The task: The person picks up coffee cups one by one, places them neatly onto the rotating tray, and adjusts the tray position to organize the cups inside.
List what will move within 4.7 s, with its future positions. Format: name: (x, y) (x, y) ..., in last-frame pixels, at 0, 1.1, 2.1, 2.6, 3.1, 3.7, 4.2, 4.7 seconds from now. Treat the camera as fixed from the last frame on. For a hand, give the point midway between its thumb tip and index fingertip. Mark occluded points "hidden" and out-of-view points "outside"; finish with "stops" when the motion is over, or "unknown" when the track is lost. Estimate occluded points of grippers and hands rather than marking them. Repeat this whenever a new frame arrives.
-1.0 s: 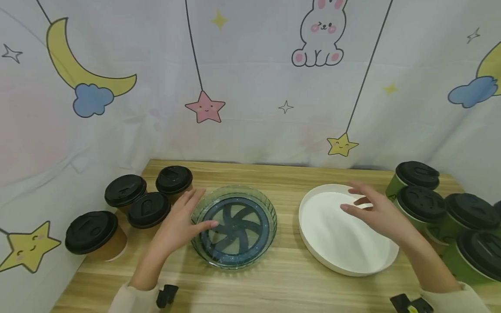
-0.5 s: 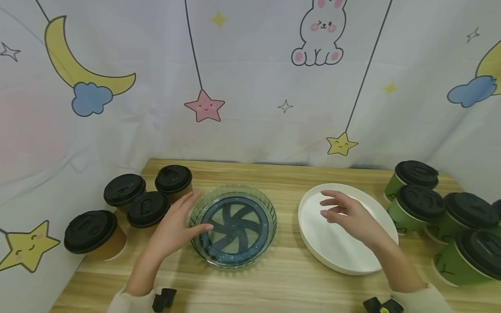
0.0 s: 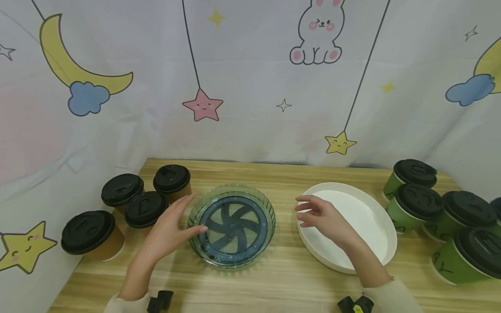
left hand: (199, 208) (193, 211) (190, 209) (179, 202) (163, 194) (152, 197) stops
right hand: (291, 206) (268, 210) stops

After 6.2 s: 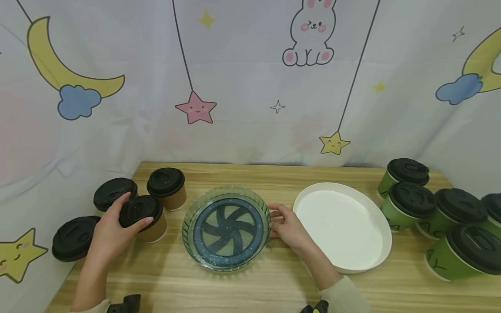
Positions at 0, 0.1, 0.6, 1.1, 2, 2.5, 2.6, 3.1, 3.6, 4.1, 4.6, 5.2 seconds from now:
small brown coffee cup with black lid: (145, 218) (145, 218) (146, 220) (145, 221) (149, 217) (152, 214) (153, 214) (159, 212) (171, 211) (185, 212) (192, 212) (196, 218)
left hand: (138, 203) (138, 203) (139, 204) (139, 203) (143, 199) (146, 195) (147, 195) (154, 194) (166, 194) (181, 195) (189, 197) (193, 201)

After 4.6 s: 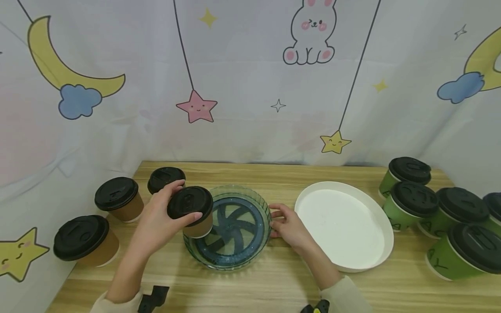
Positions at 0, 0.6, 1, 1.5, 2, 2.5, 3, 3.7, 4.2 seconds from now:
small brown coffee cup with black lid: (193, 211) (196, 217) (197, 218) (196, 218) (196, 217) (196, 214) (196, 212) (198, 208) (201, 204)
left hand: (190, 196) (194, 201) (194, 203) (189, 203) (170, 198) (158, 200) (150, 201) (144, 201) (128, 202)

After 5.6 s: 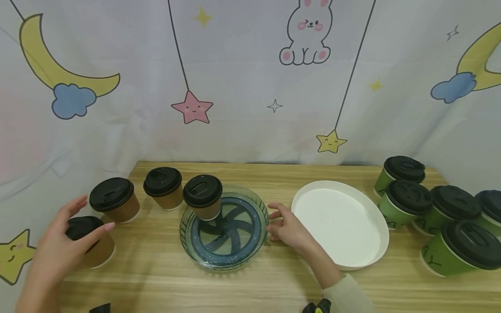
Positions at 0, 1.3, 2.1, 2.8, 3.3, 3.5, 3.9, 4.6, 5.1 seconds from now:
small brown coffee cup with black lid: (204, 197) (213, 192) (220, 191) stops
brown coffee cup with black lid: (84, 242) (84, 242) (84, 242) (83, 242) (83, 242) (83, 242) (84, 242) (92, 240) (100, 236)

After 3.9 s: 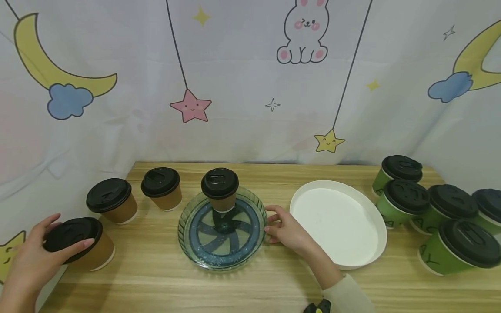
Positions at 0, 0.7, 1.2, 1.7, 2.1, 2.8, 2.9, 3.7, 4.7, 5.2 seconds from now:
brown coffee cup with black lid: (81, 243) (89, 241) (95, 237) (104, 232) (111, 230) (124, 226) (126, 225) (134, 219) (148, 211) (160, 208)
left hand: (72, 222) (79, 218) (86, 216) (93, 212) (104, 210) (119, 206) (121, 206) (129, 198) (144, 190) (156, 189)

